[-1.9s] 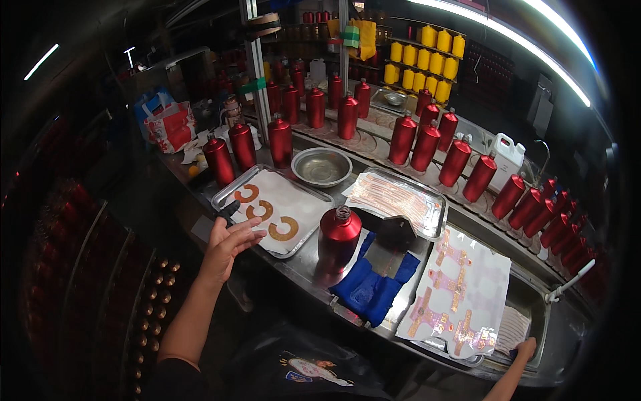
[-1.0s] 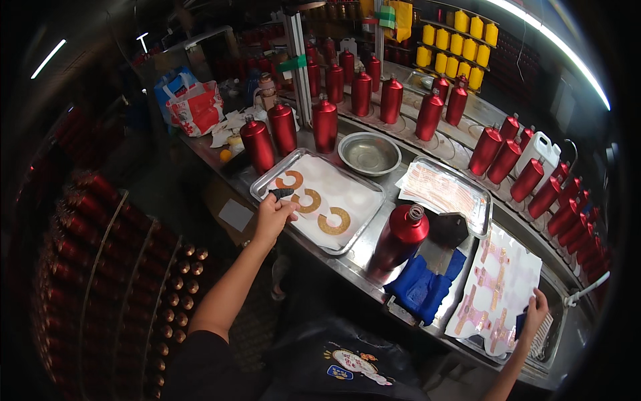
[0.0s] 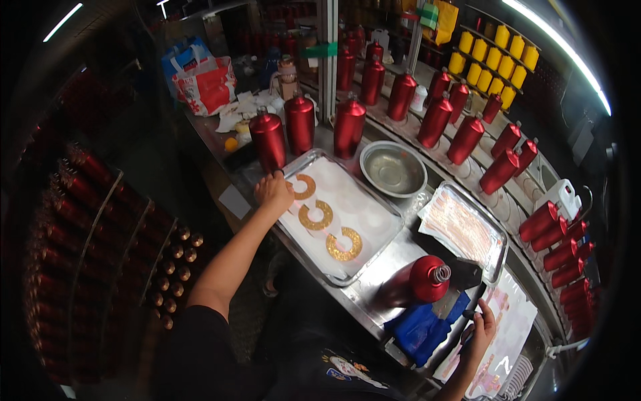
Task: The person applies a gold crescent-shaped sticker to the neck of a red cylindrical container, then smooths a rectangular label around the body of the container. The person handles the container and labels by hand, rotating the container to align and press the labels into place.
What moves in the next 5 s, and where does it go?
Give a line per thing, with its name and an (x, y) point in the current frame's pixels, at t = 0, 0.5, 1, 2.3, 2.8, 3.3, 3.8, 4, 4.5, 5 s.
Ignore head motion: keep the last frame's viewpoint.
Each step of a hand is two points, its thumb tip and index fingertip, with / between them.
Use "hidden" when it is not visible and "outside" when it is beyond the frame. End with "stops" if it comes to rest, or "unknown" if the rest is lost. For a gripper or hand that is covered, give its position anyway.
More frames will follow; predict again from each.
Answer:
gold crescent sticker: (302, 186) (299, 183) (302, 172) (431, 300) (431, 288) (427, 291) stops
blue squeegee card: (468, 335) (462, 345) (462, 355) hidden hidden hidden hidden hidden hidden hidden
left hand: (290, 186)/(278, 178) (285, 182)/(280, 173) (297, 164)/(292, 164) (415, 291)/(410, 266) (409, 284)/(408, 253) (422, 280)/(425, 251) (418, 281)/(417, 263) (420, 275)/(417, 259) (423, 286)/(413, 268) (419, 275)/(413, 265)
right hand: (476, 315)/(480, 301) (470, 323)/(473, 309) (471, 335)/(475, 320) (436, 312)/(452, 286) (448, 295)/(462, 268) (434, 293)/(462, 268) stops

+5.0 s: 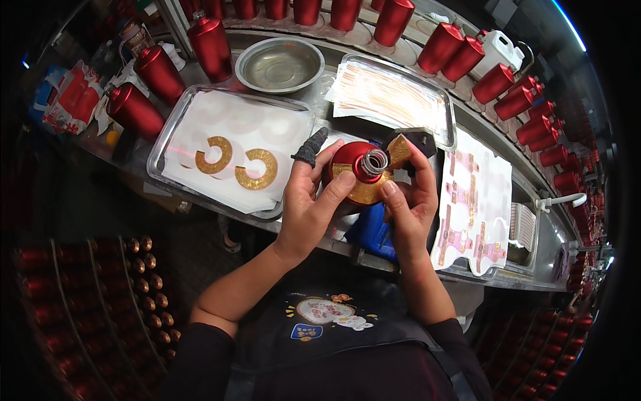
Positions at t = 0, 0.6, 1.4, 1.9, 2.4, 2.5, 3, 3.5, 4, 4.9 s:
red metal bottle: (355, 175) (354, 174) (357, 172) (347, 178) (354, 176) (354, 178) (357, 181) (364, 184) (361, 186) (360, 191)
gold crescent sticker: (368, 188) (372, 180) (382, 173) (374, 179) (370, 181) (369, 183) (356, 180) (356, 181) (355, 185) (352, 196)
left hand: (346, 173)/(336, 162) (374, 195)/(344, 146) (364, 171)/(347, 146) (354, 200)/(352, 166) (359, 213)/(344, 182) (360, 217)/(348, 185) (367, 220)/(367, 188) (371, 211)/(358, 142) (358, 219)/(353, 142) (358, 194)/(359, 151)
right hand: (383, 185)/(400, 143) (384, 183)/(405, 142) (396, 168)/(408, 136) (388, 175)/(406, 133) (381, 172)/(395, 137) (382, 170)/(393, 136) (389, 158)/(391, 125) (377, 169)/(392, 117) (380, 168)/(395, 118) (375, 177)/(380, 143)

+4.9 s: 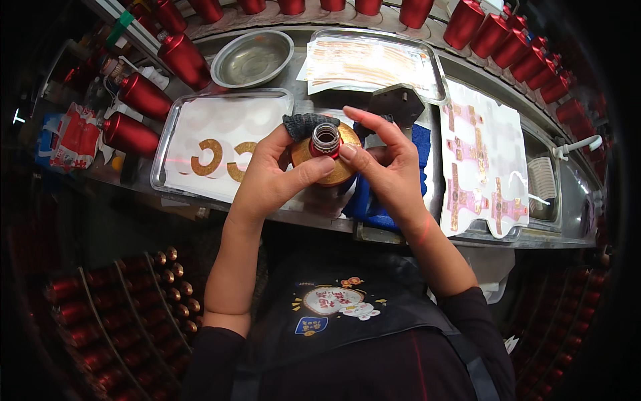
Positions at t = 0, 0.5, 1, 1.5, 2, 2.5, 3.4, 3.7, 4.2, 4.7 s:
blue squeegee card: hidden hidden hidden hidden (392, 177) (381, 193) (405, 144) (405, 161) (392, 144) (349, 173)
left hand: (330, 165)/(327, 121) (327, 167)/(324, 120) (325, 169)/(324, 120) (333, 168)/(325, 119) (331, 168)/(325, 122) (333, 180)/(317, 120) (347, 180)/(340, 129) (351, 177)/(341, 123) (341, 191)/(330, 124) (350, 185)/(329, 128)
right hand: (350, 144)/(349, 108) (344, 151)/(342, 121) (343, 171)/(345, 131) (345, 154)/(342, 132) (396, 115)/(376, 118) (374, 190)/(387, 169) (399, 121)/(407, 111) (395, 145)/(403, 127) (387, 151)/(387, 138) (362, 194)/(350, 189)

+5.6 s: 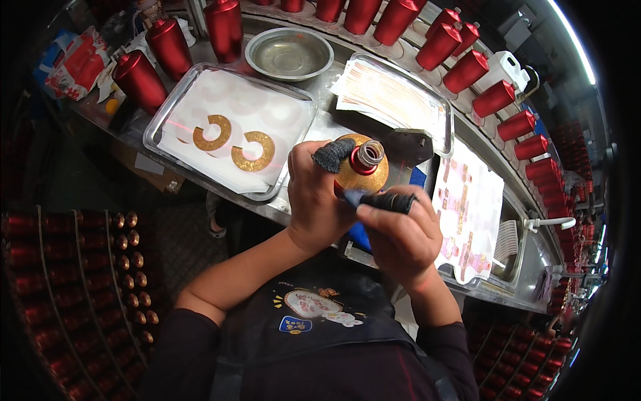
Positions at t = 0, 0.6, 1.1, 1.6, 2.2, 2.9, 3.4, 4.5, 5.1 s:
red metal bottle: (358, 170) (360, 172) (362, 173) (352, 170) (348, 168) (349, 170) (343, 171) (342, 188) (353, 167)
gold crescent sticker: (361, 176) (360, 178) (359, 179) (348, 176) (346, 172) (347, 176) (340, 179) (344, 198) (354, 176)
blue squeegee card: (361, 198) (371, 190) (368, 189) (365, 188) (366, 188) (330, 209) (374, 209) (353, 118) (401, 166)
left hand: (378, 195)/(349, 146) (363, 202)/(357, 142) (367, 212)/(365, 149) (363, 201)/(348, 139) (360, 208)/(342, 136) (354, 193)/(336, 148) (358, 203)/(332, 146) (339, 230)/(339, 152) (361, 208)/(346, 139)
right hand: (371, 215)/(365, 208) (374, 204)/(377, 198) (374, 203)/(379, 197) (367, 201)/(373, 195) (366, 199)/(375, 193) (335, 225)/(334, 213) (369, 210)/(380, 195) (341, 133)/(339, 118) (395, 176)/(400, 161)

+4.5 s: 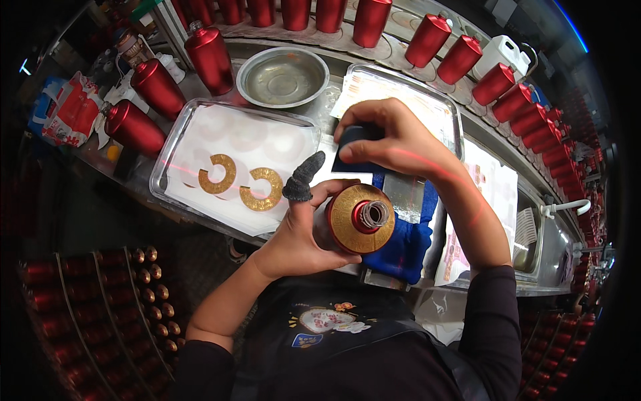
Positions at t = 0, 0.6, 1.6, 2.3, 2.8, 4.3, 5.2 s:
red metal bottle: (353, 219) (360, 198) (340, 168) (336, 170) (327, 162) (417, 231) (413, 219)
gold crescent sticker: (356, 229) (362, 207) (338, 168) (345, 165) (322, 163) (428, 183) (425, 171)
blue squeegee card: (355, 147) (409, 192) (348, 177) (340, 184) (383, 218) (425, 281) (420, 271)
left hand: (354, 261)/(345, 182) (374, 236)/(350, 172) (351, 198)/(326, 144) (338, 200)/(320, 157) (338, 198)/(308, 145) (431, 241)/(395, 197) (416, 238)/(394, 185)
right hand: (344, 166)/(341, 149) (405, 203)/(407, 189) (352, 194)/(350, 186) (337, 203)/(335, 189) (381, 216)/(385, 195) (399, 284)/(425, 238) (397, 275)/(432, 229)

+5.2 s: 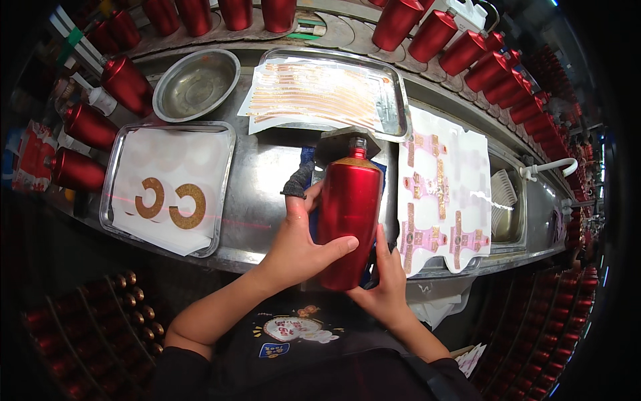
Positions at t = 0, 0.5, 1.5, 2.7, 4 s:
blue squeegee card: (371, 273) (367, 268) (504, 226) (492, 207) (503, 216)
striped decal sheet: (503, 192) (503, 192) (491, 200) (473, 207) (484, 206)
left hand: (355, 241)/(324, 181) (349, 243)/(320, 182) (294, 198)/(273, 163) (203, 198)/(202, 194) (180, 184)/(181, 176)
right hand: (346, 277)/(379, 225) (352, 275)/(367, 226) (512, 214)/(517, 205) (495, 193)/(498, 190) (506, 203)/(505, 200)

